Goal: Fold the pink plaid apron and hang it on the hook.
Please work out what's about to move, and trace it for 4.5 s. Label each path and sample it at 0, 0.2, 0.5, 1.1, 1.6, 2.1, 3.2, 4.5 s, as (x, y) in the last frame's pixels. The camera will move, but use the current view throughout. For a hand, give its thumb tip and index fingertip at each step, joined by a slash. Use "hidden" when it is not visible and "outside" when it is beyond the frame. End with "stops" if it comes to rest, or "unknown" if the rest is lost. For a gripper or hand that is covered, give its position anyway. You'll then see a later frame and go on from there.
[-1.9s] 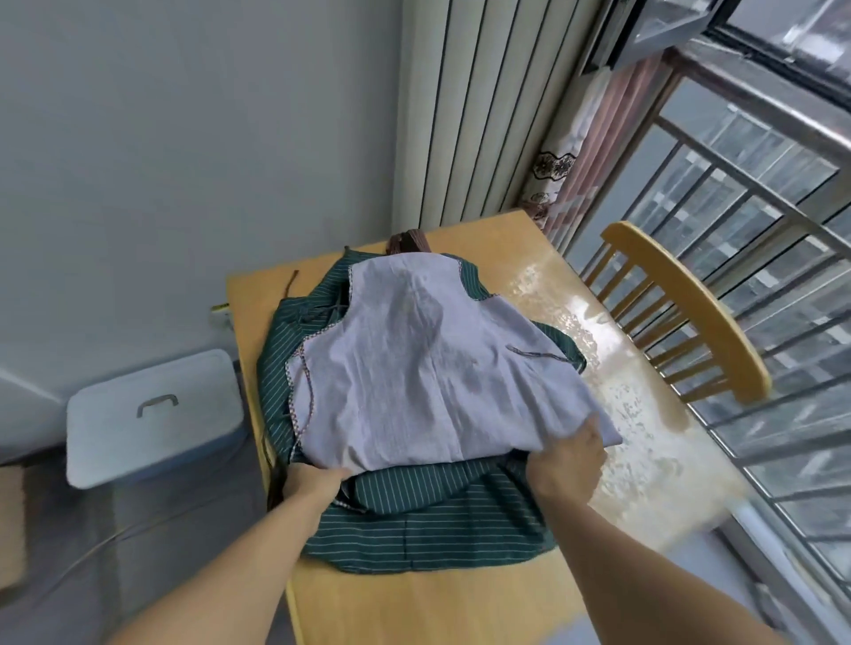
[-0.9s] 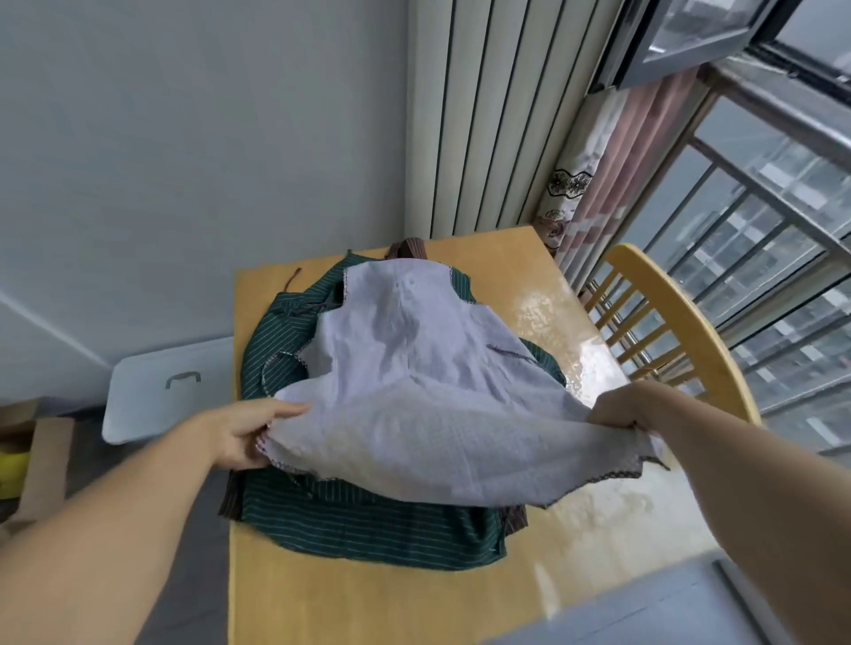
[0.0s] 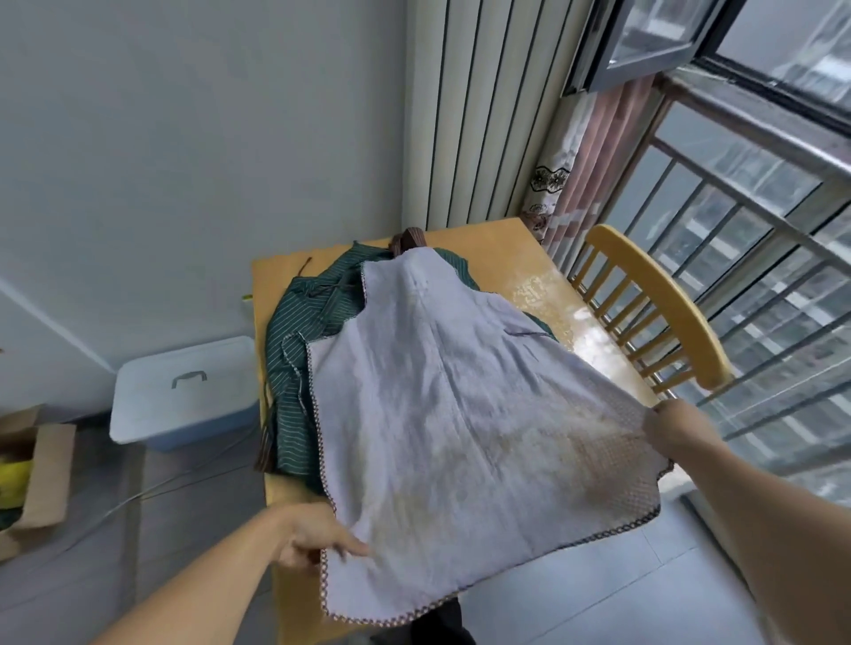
pink plaid apron: (452, 439) (442, 442) (416, 435) (401, 433) (384, 410) (390, 406) (430, 433) (437, 373)
left hand: (372, 566)/(353, 561) (361, 564)/(310, 568) (384, 439)/(384, 456) (354, 455)/(361, 455) (304, 398)/(299, 410) (339, 376)/(332, 396) (373, 418)/(373, 422) (363, 290)/(358, 296)
right hand: (659, 424)/(652, 436) (586, 428)/(570, 404) (410, 543)/(379, 511) (451, 413)/(472, 402) (434, 406)/(450, 402) (456, 382)/(456, 391) (489, 382)/(489, 402) (503, 259)/(504, 278)

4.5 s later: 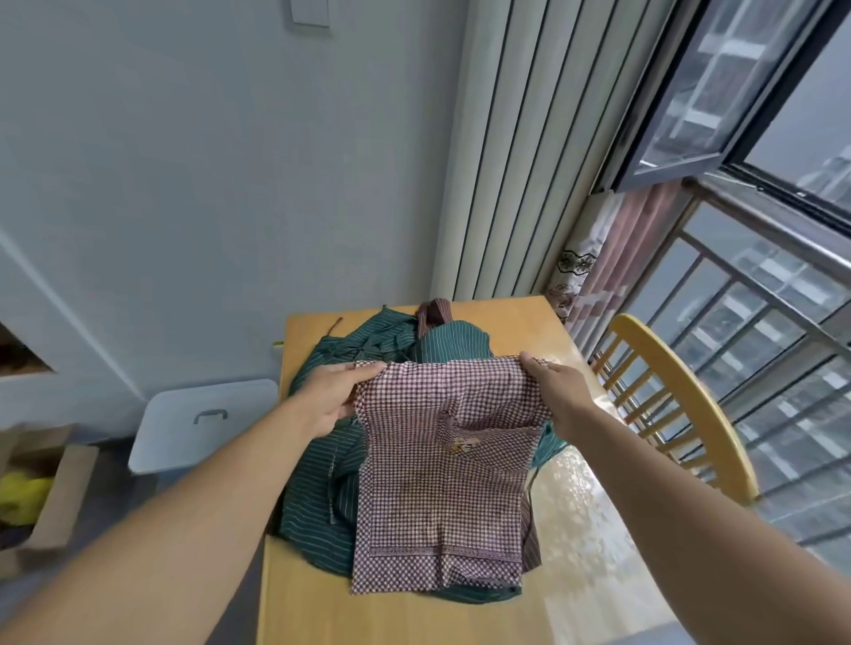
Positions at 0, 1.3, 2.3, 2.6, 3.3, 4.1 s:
pink plaid apron: (445, 459) (428, 450) (424, 475) (430, 511) (401, 522) (415, 497)
left hand: (384, 369)/(379, 373) (370, 393)/(375, 374) (385, 526)/(388, 532) (381, 558)/(380, 563) (447, 511)/(421, 517) (415, 518)/(403, 526)
right hand: (519, 353)/(520, 369) (490, 376)/(482, 379) (480, 490)/(474, 502) (498, 541)/(505, 556) outside/(397, 587) (503, 396)/(496, 389)

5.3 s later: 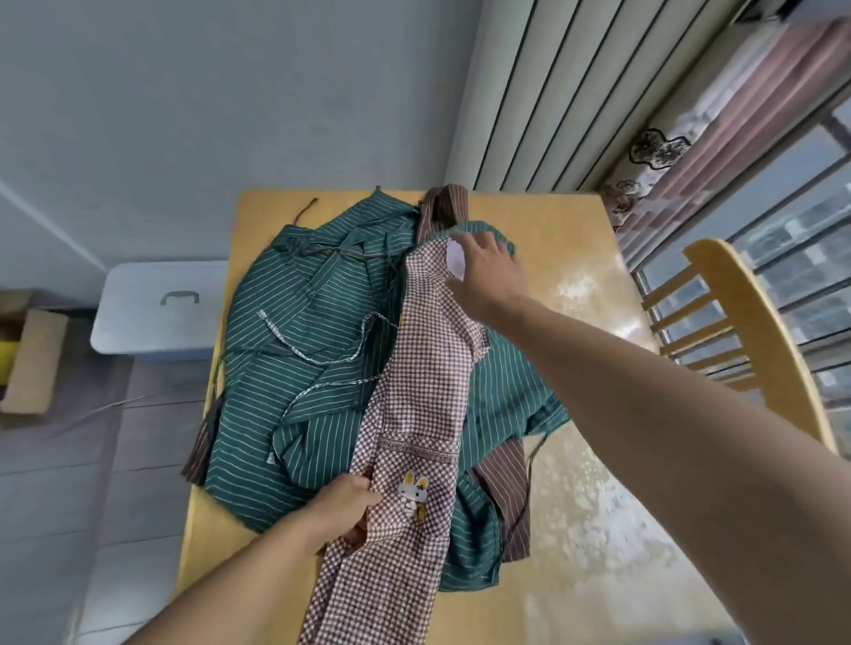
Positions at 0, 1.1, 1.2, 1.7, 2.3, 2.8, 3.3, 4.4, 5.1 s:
pink plaid apron: (419, 432) (412, 443) (414, 443) (415, 483) (416, 503) (418, 518) (409, 493) (412, 493) (424, 523)
left hand: (374, 496)/(374, 512) (371, 491)/(348, 490) (371, 499)/(349, 509) (371, 544)/(385, 538) (379, 604)/(379, 590) (398, 597)/(403, 597) (372, 506)/(370, 477) (351, 367)/(394, 368) (402, 447)/(434, 429)
right hand: (452, 279)/(456, 227) (474, 363)/(484, 357) (475, 371)/(497, 366) (446, 450)/(450, 460) (433, 615)/(432, 629) (490, 629)/(461, 568) (416, 566)/(389, 581) (490, 463)/(468, 443) (796, 150)/(814, 53)

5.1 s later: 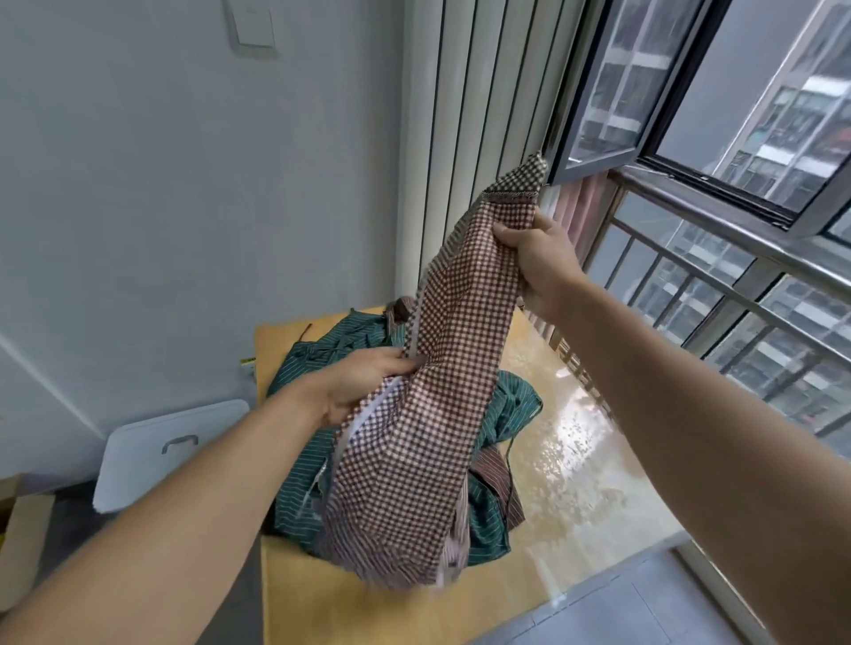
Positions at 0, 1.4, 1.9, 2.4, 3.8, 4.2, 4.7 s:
pink plaid apron: (439, 392) (485, 416) (487, 482) (498, 470) (491, 479) (490, 473) (490, 461)
left hand: (423, 357)/(433, 364) (410, 481)/(406, 492) (314, 436)/(319, 408) (428, 497)/(411, 495) (429, 483)/(418, 476) (431, 452)/(421, 481) (422, 451)/(403, 443)
right hand: (495, 237)/(492, 219) (591, 331)/(595, 332) (621, 436)/(620, 444) (624, 417)/(616, 415) (628, 445)/(634, 451) (629, 438)/(643, 462) (623, 437)/(641, 464)

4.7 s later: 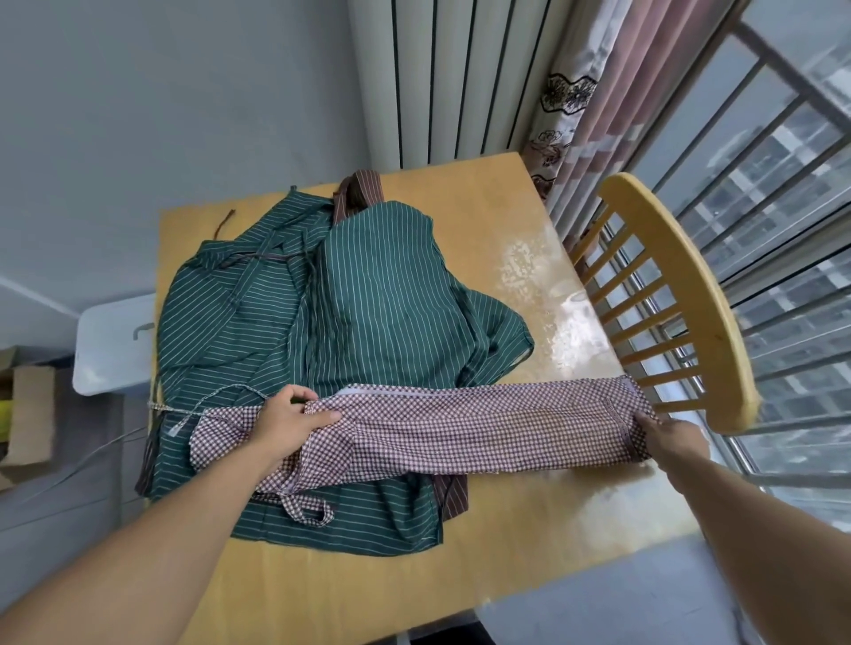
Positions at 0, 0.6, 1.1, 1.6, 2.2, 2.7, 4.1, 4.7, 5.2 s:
pink plaid apron: (439, 428) (450, 441) (373, 454) (340, 444) (326, 451) (290, 456) (301, 462) (360, 441) (391, 454)
left hand: (342, 417)/(323, 400) (348, 435)/(316, 424) (284, 453)/(298, 396) (145, 403)/(155, 403) (256, 432)/(252, 432) (225, 378)/(227, 379) (236, 412)/(233, 428) (280, 429)/(261, 422) (293, 425)/(293, 452)
right hand: (636, 408)/(651, 443) (639, 424)/(649, 425) (451, 390)/(445, 346) (255, 435)/(272, 383) (229, 475)/(230, 420) (156, 484)/(199, 413) (394, 496)/(395, 458) (431, 446)/(462, 444) (466, 447)/(492, 460)

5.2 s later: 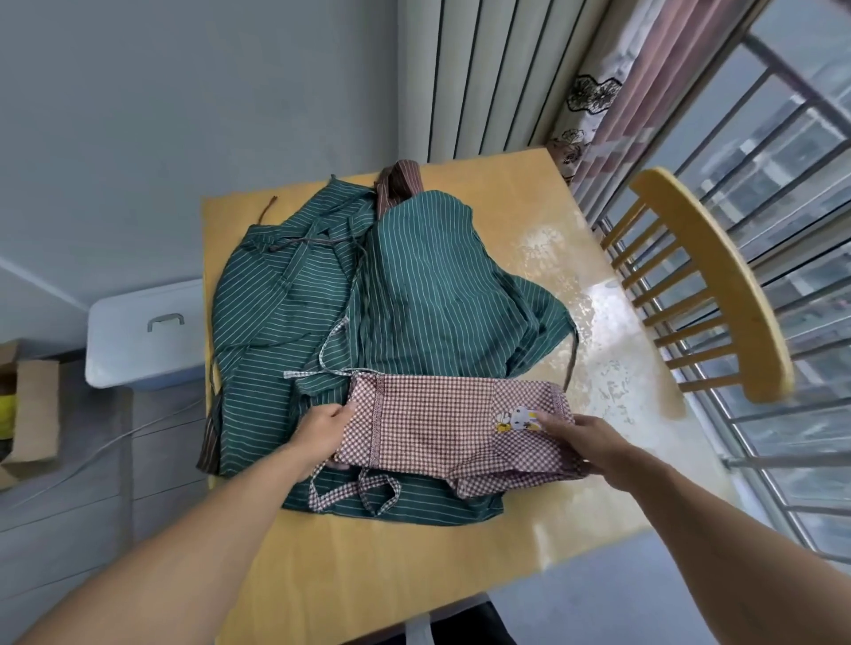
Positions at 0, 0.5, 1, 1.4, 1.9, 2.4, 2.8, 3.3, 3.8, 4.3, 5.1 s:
pink plaid apron: (452, 428) (464, 429) (468, 429) (474, 433) (484, 433) (426, 419) (395, 432) (412, 441) (425, 435) (422, 445) (429, 439)
left hand: (355, 402)/(351, 430) (250, 472)/(249, 465) (189, 449)/(184, 422) (380, 414)/(380, 381) (486, 491)/(480, 402) (374, 409)/(384, 386) (372, 395)/(356, 387) (400, 409)/(358, 405) (414, 424)/(428, 429) (422, 422)/(424, 424) (421, 389)/(430, 418)
right hand: (531, 418)/(545, 434) (552, 420)/(566, 437) (558, 424)/(570, 435) (565, 439)/(575, 436) (550, 435)/(553, 403) (402, 437)/(394, 401) (384, 439)/(388, 411) (441, 436)/(447, 425) (437, 436)/(427, 410) (432, 443)/(432, 424) (430, 456)/(430, 440)

